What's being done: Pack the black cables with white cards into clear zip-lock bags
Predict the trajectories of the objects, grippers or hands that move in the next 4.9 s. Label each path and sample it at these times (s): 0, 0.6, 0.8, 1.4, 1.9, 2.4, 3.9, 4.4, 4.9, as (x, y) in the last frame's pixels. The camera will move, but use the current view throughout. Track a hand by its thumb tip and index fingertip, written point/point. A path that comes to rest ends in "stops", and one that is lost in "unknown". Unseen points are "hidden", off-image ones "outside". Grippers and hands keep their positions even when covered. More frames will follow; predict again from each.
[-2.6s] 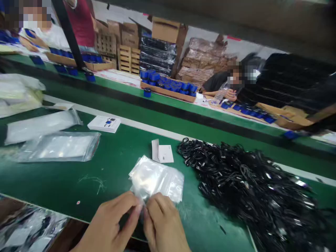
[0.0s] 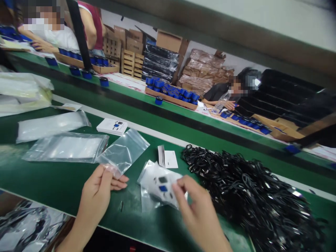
clear zip-lock bag: (124, 152) (135, 152) (136, 151) (156, 170) (151, 183) (148, 190) (150, 189) (158, 200) (153, 219)
white printed card: (163, 188) (130, 211) (133, 212) (156, 224) (159, 201) (146, 189) (150, 187) (154, 194) (145, 216)
coiled black cable: hidden hidden hidden hidden hidden hidden (175, 208) (157, 202) (144, 214)
left hand: (113, 167)/(119, 175) (122, 170)/(128, 179) (124, 167)/(132, 179) (143, 185)/(142, 197) (155, 208)/(156, 214) (158, 217)/(159, 217) (159, 203)/(160, 209) (164, 222)/(170, 227) (150, 199)/(145, 207)
right hand: (174, 183)/(174, 196) (127, 223)/(147, 199) (121, 227)/(123, 220) (160, 220)/(154, 218) (166, 221)/(154, 222) (158, 205)/(155, 199) (179, 216)/(183, 215) (174, 210)/(163, 214) (174, 208)/(170, 204)

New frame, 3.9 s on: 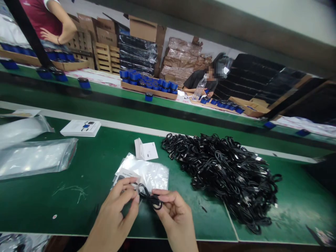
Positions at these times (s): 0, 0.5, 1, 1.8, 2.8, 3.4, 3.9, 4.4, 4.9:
clear zip-lock bag: (126, 185) (133, 194) (127, 214) (125, 217) (132, 215) stops
white printed card: (126, 183) (128, 190) (119, 213) (121, 223) (131, 219) (133, 226) (133, 224) (133, 223) (131, 222)
coiled black cable: (150, 197) (132, 196) (117, 212) (122, 222) (135, 217) (137, 222) (130, 239) (136, 222) (136, 222)
left hand: (136, 197)/(138, 202) (138, 214)/(145, 218) (125, 195)/(120, 204) (129, 194)/(124, 206) (126, 199)/(130, 208) (132, 200)/(137, 206) (130, 206)/(135, 214) (134, 203)/(135, 212) (133, 205)/(134, 210)
right hand: (154, 204)/(158, 203) (149, 200)/(139, 207) (150, 198)/(144, 195) (159, 177)/(163, 180) (148, 202)/(149, 216) (149, 195)/(141, 206) (133, 209)/(127, 212) (143, 201)/(139, 209) (144, 203)/(141, 210)

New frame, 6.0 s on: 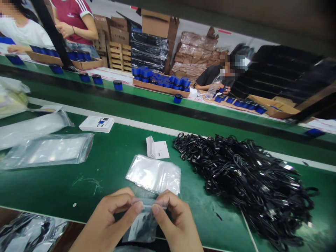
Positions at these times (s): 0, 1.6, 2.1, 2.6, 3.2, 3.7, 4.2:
clear zip-lock bag: hidden hidden hidden hidden (137, 190) (145, 195) (139, 204)
right hand: (154, 204)/(155, 214) (151, 194)/(149, 179) (156, 195)/(147, 189) (149, 203)/(142, 203) (156, 200)/(165, 186) (128, 219)/(153, 204) (142, 236)/(139, 214)

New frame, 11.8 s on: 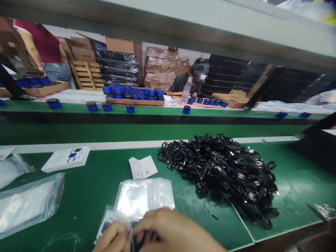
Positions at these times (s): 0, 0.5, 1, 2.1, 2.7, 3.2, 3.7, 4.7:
clear zip-lock bag: (114, 225) (114, 228) (114, 231) (125, 233) outside outside outside outside
white printed card: (113, 225) (111, 226) (110, 228) (122, 233) (130, 251) outside outside outside
coiled black cable: hidden hidden (141, 236) (132, 240) outside outside outside hidden
right hand: (142, 238)/(136, 237) (172, 153)/(171, 152) (151, 240)/(142, 227) outside outside (152, 236)/(154, 249) (153, 236)/(153, 250) (145, 245)/outside

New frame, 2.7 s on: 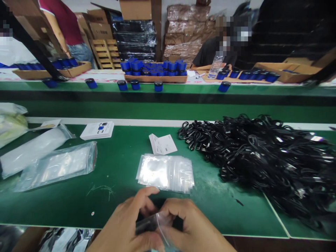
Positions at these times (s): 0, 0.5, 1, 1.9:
clear zip-lock bag: (156, 228) (157, 222) (160, 223) (162, 217)
white printed card: (152, 210) (159, 223) (161, 226) (163, 233)
coiled black cable: (148, 224) (153, 227) (155, 228) hidden
left hand: (167, 238)/(161, 199) (155, 200)/(157, 211) (151, 201)/(149, 216) (158, 212)/(164, 221)
right hand: (161, 227)/(159, 233) (171, 203)/(172, 213) (172, 203)/(172, 214) (165, 209)/(160, 214)

